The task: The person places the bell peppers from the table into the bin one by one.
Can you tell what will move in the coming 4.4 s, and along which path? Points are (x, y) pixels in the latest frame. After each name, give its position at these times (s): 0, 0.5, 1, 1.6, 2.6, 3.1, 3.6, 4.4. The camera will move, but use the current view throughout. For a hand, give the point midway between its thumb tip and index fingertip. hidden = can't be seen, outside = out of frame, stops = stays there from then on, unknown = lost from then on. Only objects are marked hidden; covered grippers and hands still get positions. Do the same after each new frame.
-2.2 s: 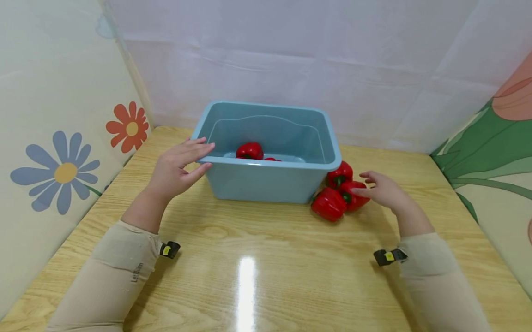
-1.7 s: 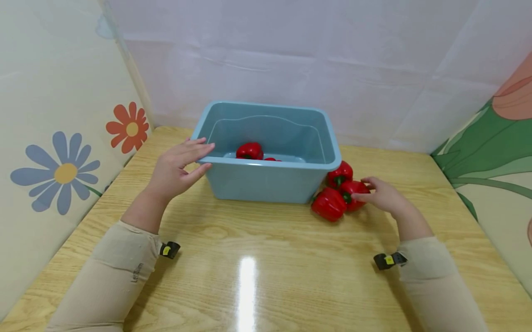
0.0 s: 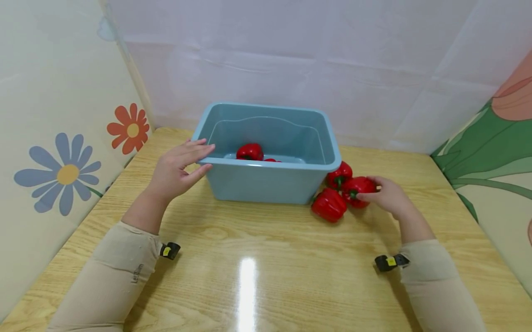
red bell pepper: (359, 192) (363, 186) (366, 181) (371, 175) (371, 148) (360, 137) (346, 136) (330, 140)
right hand: (353, 185) (357, 179) (361, 174) (365, 167) (368, 140) (356, 129) (342, 129) (325, 133)

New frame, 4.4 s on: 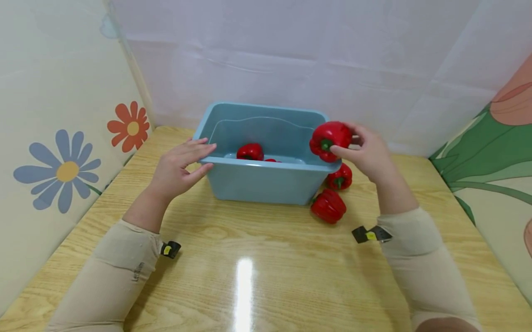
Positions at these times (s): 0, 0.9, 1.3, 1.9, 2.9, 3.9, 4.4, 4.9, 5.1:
red bell pepper: (331, 141) (325, 143) (323, 144) (322, 145) (322, 145) (297, 157) stops
right hand: (326, 134) (320, 136) (318, 138) (316, 139) (317, 140) (318, 144) stops

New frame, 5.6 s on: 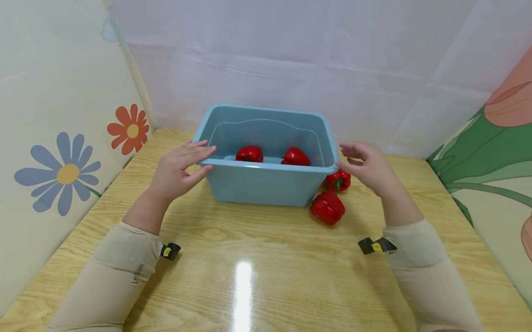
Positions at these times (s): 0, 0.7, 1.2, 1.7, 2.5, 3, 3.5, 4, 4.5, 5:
red bell pepper: (327, 208) (327, 208) (327, 208) (327, 208) (326, 208) (327, 208) (327, 209) (326, 209) (333, 201) (343, 191)
right hand: (327, 154) (332, 169) (326, 185) (321, 195) (319, 201) (318, 201) (318, 201) (317, 202) (324, 196) (334, 187)

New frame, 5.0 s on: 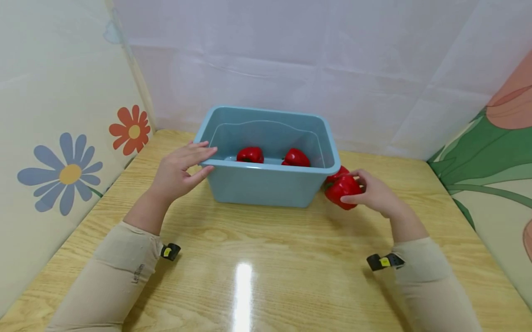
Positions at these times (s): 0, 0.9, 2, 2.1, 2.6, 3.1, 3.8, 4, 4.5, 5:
red bell pepper: (343, 191) (361, 172) (352, 146) (349, 145) (335, 142) (324, 144) (314, 152) hidden hidden hidden
right hand: (335, 188) (354, 167) (346, 141) (343, 140) (328, 137) (317, 140) (314, 142) stops

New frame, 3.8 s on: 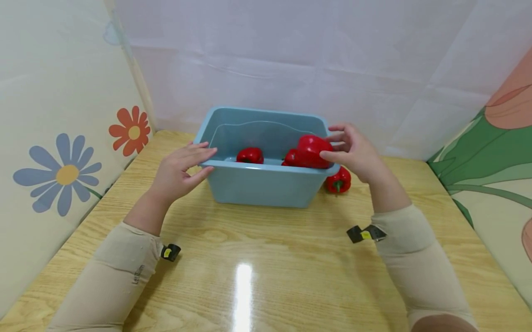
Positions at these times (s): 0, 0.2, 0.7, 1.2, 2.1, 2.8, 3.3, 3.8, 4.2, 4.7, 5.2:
right hand: (314, 142) (315, 144) (316, 146) (316, 145) (333, 139) (343, 148) (342, 156) (338, 164) (332, 169) (332, 171) (329, 172)

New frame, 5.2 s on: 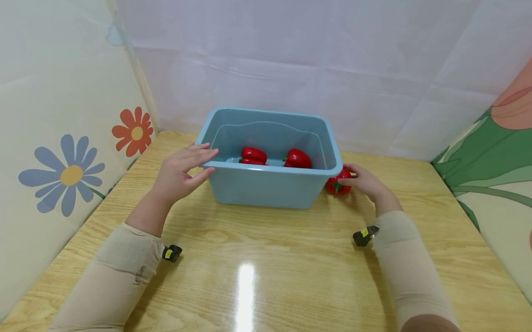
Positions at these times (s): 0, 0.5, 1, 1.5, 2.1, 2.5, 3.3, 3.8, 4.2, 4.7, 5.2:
red bell pepper: (338, 183) (338, 183) (339, 184) (344, 181) (356, 168) (362, 160) (366, 139) (352, 141) (339, 144) (327, 149) (325, 150)
right hand: (330, 173) (332, 174) (332, 177) (338, 174) (351, 161) (358, 153) (364, 132) (350, 133) (337, 136) (323, 143) (321, 143)

